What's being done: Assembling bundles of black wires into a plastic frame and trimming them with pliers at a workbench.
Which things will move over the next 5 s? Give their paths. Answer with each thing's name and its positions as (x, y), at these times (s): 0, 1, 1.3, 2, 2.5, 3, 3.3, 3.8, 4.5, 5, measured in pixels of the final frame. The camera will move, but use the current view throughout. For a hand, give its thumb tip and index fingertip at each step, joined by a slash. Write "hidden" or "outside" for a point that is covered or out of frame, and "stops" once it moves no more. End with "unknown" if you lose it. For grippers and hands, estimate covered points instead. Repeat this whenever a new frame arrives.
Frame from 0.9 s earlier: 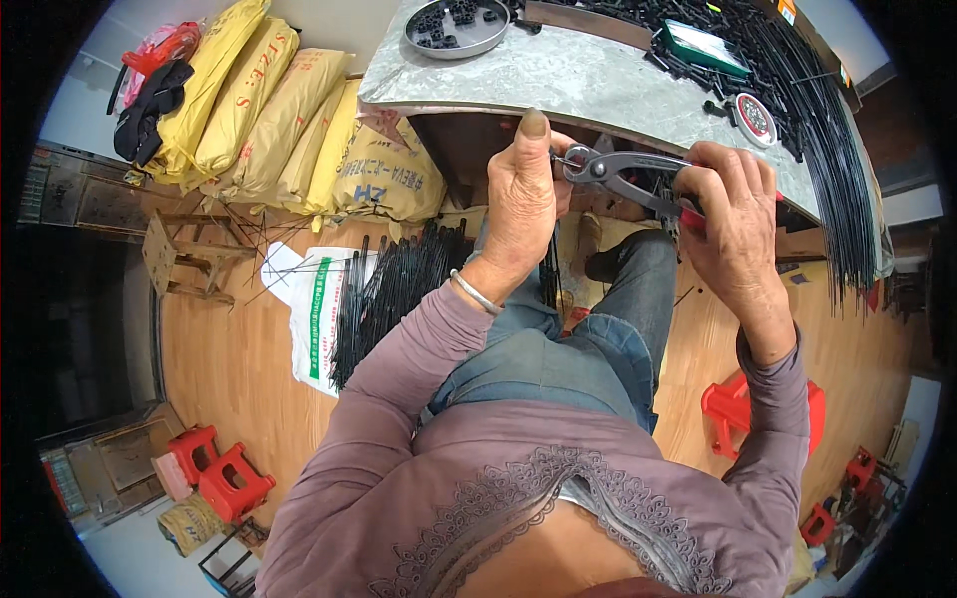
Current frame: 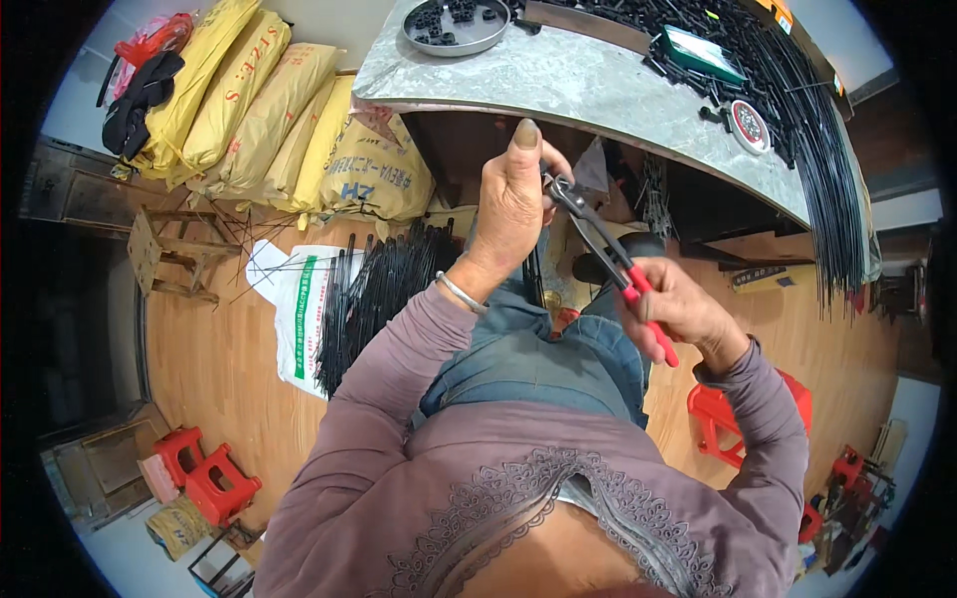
red-handled pliers: (610, 257) (631, 279) (615, 270) (616, 274) (648, 211) (743, 109) (747, 94) (766, 119) (587, 152) (580, 152)
bundle of black wire ribs: (534, 266) (537, 290) (536, 282) (537, 277) (546, 252) (568, 246) (571, 245) (568, 254) (520, 181) (526, 182)
left hand: (520, 126)/(564, 190) (551, 155)/(579, 217) (546, 156)/(575, 217) (548, 159)/(577, 226) (501, 145)/(542, 197) (530, 139)/(562, 193) (537, 139)/(568, 194) (528, 150)/(575, 201) (497, 172)/(551, 156) (504, 173)/(550, 150)
right hand: (633, 305)/(626, 293) (645, 334)/(650, 314) (617, 302)/(611, 312) (614, 294)/(617, 322) (671, 217)/(677, 211) (747, 124)/(750, 123) (749, 112)/(751, 106) (741, 105)/(737, 114) (567, 145)/(552, 171) (544, 160)/(541, 179)

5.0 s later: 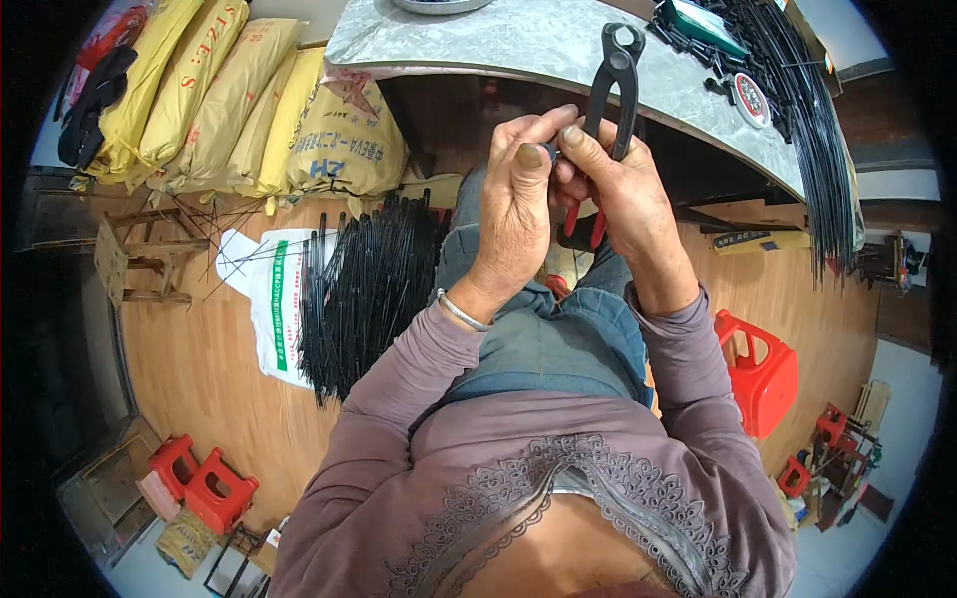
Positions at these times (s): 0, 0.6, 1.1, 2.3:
red-handled pliers: (607, 123) (624, 128) (619, 224) (659, 229)
bundle of black wire ribs: (550, 154) (540, 199) (531, 236) (557, 257)
left hand: (531, 144)/(572, 119) (546, 141)/(579, 119) (483, 92)/(568, 144) (557, 116)/(593, 184)
right hand: (567, 129)/(561, 150) (572, 137)/(563, 149) (610, 250)/(570, 221) (636, 254)/(645, 255)

